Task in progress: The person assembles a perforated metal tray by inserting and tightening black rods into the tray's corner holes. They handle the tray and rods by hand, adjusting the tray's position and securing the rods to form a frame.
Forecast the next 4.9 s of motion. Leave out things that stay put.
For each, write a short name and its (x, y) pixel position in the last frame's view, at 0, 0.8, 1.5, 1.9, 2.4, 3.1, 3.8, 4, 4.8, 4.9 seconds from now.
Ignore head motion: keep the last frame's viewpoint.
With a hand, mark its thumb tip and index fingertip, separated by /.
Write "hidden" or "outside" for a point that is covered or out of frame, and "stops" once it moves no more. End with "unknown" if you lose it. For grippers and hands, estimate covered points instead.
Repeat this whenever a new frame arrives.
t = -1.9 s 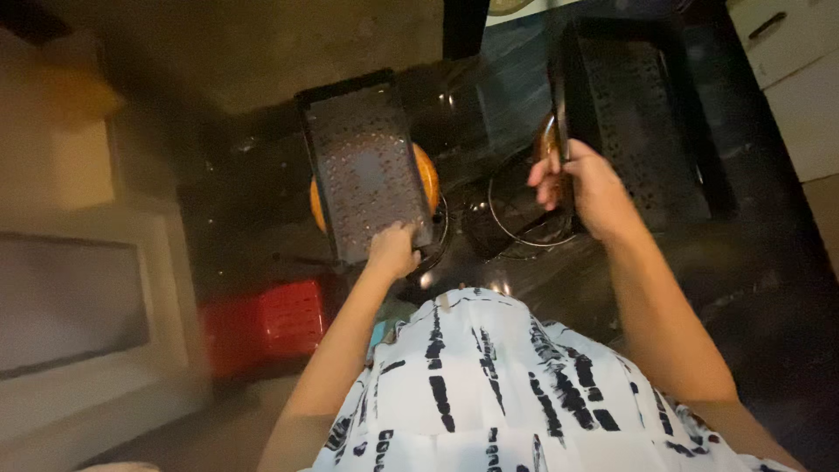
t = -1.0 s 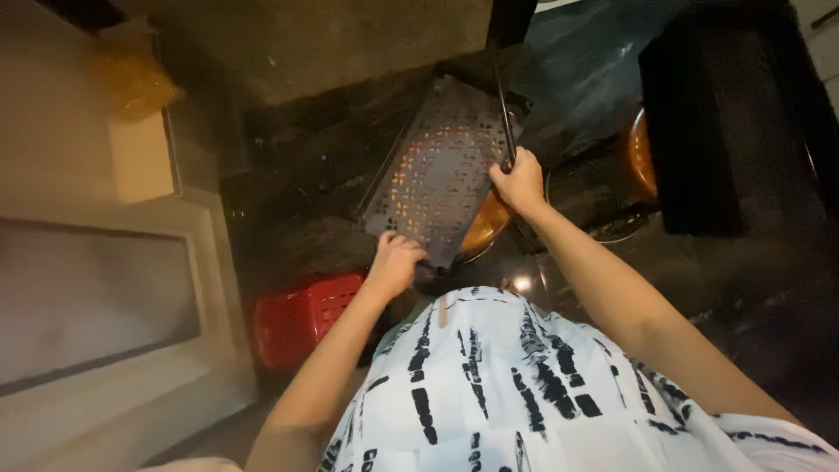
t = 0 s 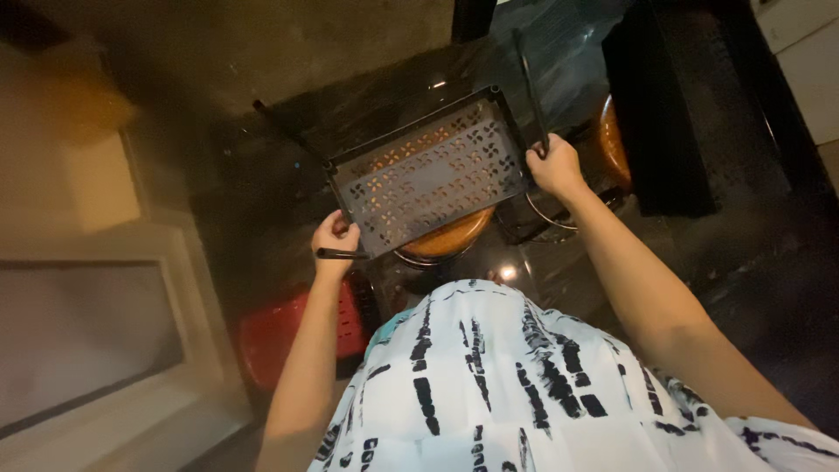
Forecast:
perforated metal tray: (427, 174) (398, 177) (384, 183) stops
black rod: (532, 98) (538, 128) (516, 191) (527, 184) (515, 200) (507, 203) (507, 201) (509, 204) (505, 197) (504, 197)
black rod: (290, 132) (251, 104) stops
left hand: (355, 222)/(343, 209) (278, 230)/(270, 238) (459, 232)/(456, 226) (458, 229)/(455, 227) (463, 232)/(456, 226) (463, 230)/(460, 224) (463, 232)/(457, 226) (464, 230)/(456, 226) (460, 230)/(454, 225) (456, 228)/(455, 221)
right hand: (531, 151)/(539, 150) (532, 163)/(524, 176) (498, 177)/(492, 196) (487, 191)/(501, 204) (479, 201)/(492, 210) (471, 208)/(486, 211) (486, 177)/(513, 210) (508, 165)/(503, 207) (480, 175)/(503, 212) (488, 166)/(501, 209)

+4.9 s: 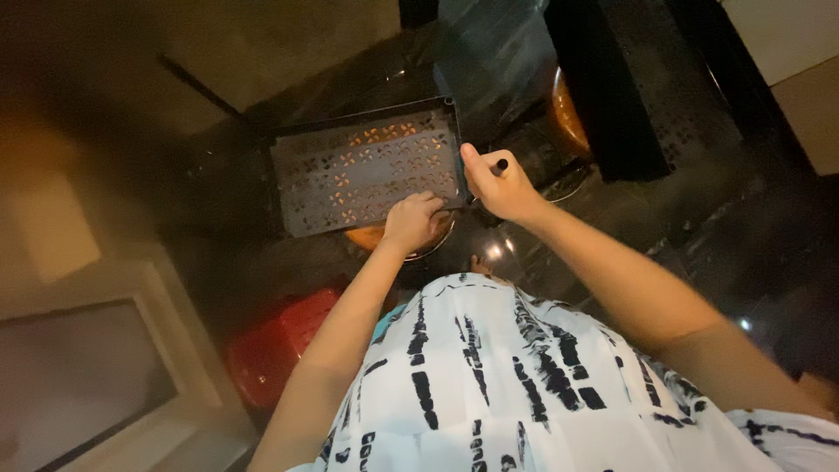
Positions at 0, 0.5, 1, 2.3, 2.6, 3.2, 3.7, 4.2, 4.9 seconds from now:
black rod: (489, 180) (488, 179) (488, 179) (486, 180) (481, 180) (485, 178) (485, 178) (484, 176) (448, 209)
black rod: (212, 94) (212, 94) (212, 94) (212, 94) (212, 94) (212, 94) (212, 94) (212, 94) (240, 90)
right hand: (470, 149)/(486, 192) (459, 178)/(473, 192) (461, 160)/(482, 197) (469, 153)/(471, 192) (451, 163)/(466, 188) (456, 164)/(482, 194) (459, 157)/(469, 185) (449, 171)/(484, 192) (551, 174)/(551, 164)

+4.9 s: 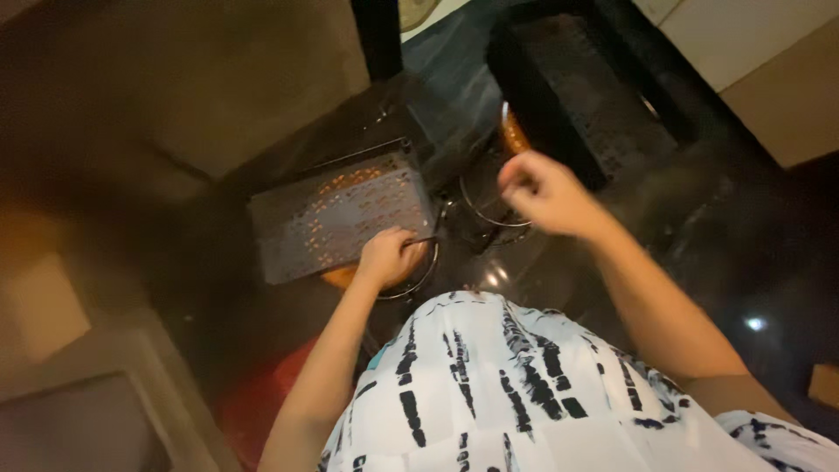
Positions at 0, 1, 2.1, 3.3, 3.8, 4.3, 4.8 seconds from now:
perforated metal tray: (341, 214) (303, 213) (293, 219) (331, 211) (360, 205) (366, 197) (358, 200)
black rod: (422, 240) (379, 209) (362, 234) (371, 303) (350, 327) (329, 320) (309, 321)
black rod: hidden hidden hidden (433, 116) (479, 129) (496, 135) (515, 133)
black rod: (193, 170) hidden (114, 182) (181, 118) (297, 83) (332, 75) (309, 108)
left hand: (421, 246)/(412, 238) (371, 259)/(360, 234) (347, 255)/(326, 244) (341, 261)/(333, 266) (340, 256)/(333, 257) (340, 248)/(333, 246) (298, 302)/(294, 297)
right hand: (511, 195)/(509, 186) (567, 107)/(582, 91) (578, 105)/(589, 101) (452, 145)/(454, 148) (486, 150)/(487, 151) (502, 151)/(499, 155) (501, 159)/(505, 150)

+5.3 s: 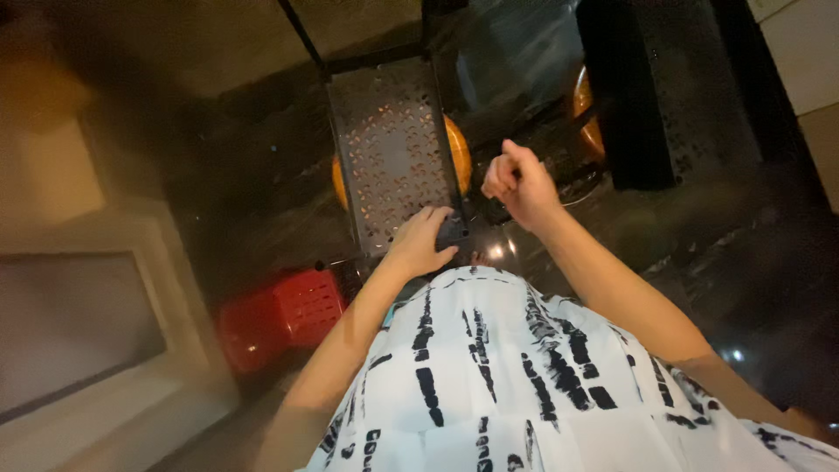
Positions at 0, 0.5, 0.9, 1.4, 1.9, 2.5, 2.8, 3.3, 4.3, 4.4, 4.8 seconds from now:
black rod: (505, 177) (499, 183) (499, 175) (492, 192) (492, 189) (485, 209) (481, 208) stops
left hand: (453, 249)/(449, 213) (464, 231)/(462, 212) (465, 224)/(464, 208) (465, 224)/(465, 205) (467, 224)/(467, 204) (467, 226)/(464, 209) (468, 225)/(463, 210) stops
right hand: (509, 146)/(517, 184) (481, 166)/(493, 198) (476, 165)/(489, 195) (466, 187)/(479, 207) (468, 188)/(480, 207) (462, 206)/(470, 219) (463, 204)/(462, 213) (462, 224)/(493, 221) (457, 211)/(477, 211) (459, 221)/(480, 218) (452, 196)/(488, 219)

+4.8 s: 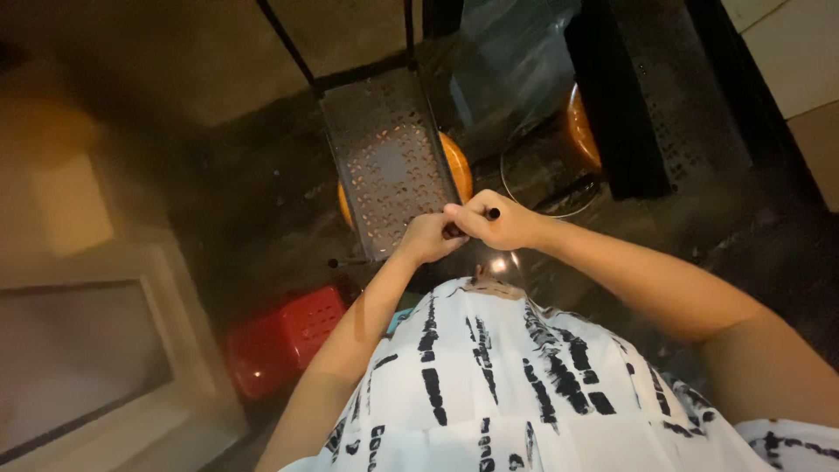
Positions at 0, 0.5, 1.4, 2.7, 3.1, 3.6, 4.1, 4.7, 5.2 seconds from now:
right hand: (452, 212)/(488, 233) (470, 191)/(471, 225) (453, 215)/(467, 237) (449, 227)/(480, 240) (466, 193)/(471, 229) (462, 241)/(474, 244) (452, 221)/(481, 241) (456, 239)/(466, 230) (449, 217)/(477, 239)

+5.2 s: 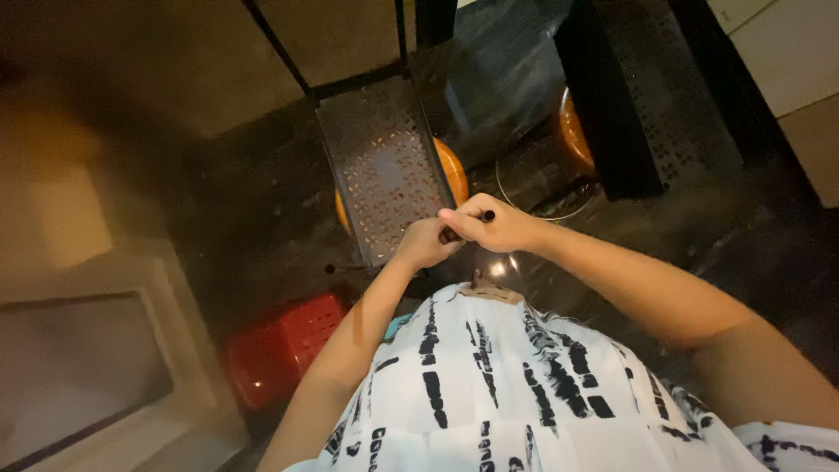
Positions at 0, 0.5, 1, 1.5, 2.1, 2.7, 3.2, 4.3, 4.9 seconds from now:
perforated metal tray: (383, 165) (382, 168) (401, 170) (416, 172) (402, 186) (395, 186) (383, 194) stops
black rod: (346, 269) (346, 269) (344, 264) (296, 206) (257, 126) (254, 115) (235, 125) stops
black rod: (469, 226) (473, 227) (461, 250) (402, 273) (285, 253) (276, 248) (265, 261) stops
black rod: (401, 33) (401, 33) (443, 26) (536, 78) (540, 210) (520, 206) (504, 214) (506, 216) (496, 217)
left hand: (464, 244)/(457, 232) (463, 244)/(456, 234) (459, 259)/(460, 241) (389, 273)/(398, 264) (321, 274)/(293, 240) (450, 230)/(442, 230) (469, 242)/(460, 199) (458, 241)/(459, 225) (456, 245)/(460, 227)
right hand: (445, 219)/(474, 241) (459, 195)/(468, 225) (472, 208)/(450, 188) (472, 199)/(462, 187) (460, 233)/(448, 222) (449, 238)/(445, 221) (492, 220)/(499, 189) (509, 174)/(502, 215) (468, 228)/(494, 232)

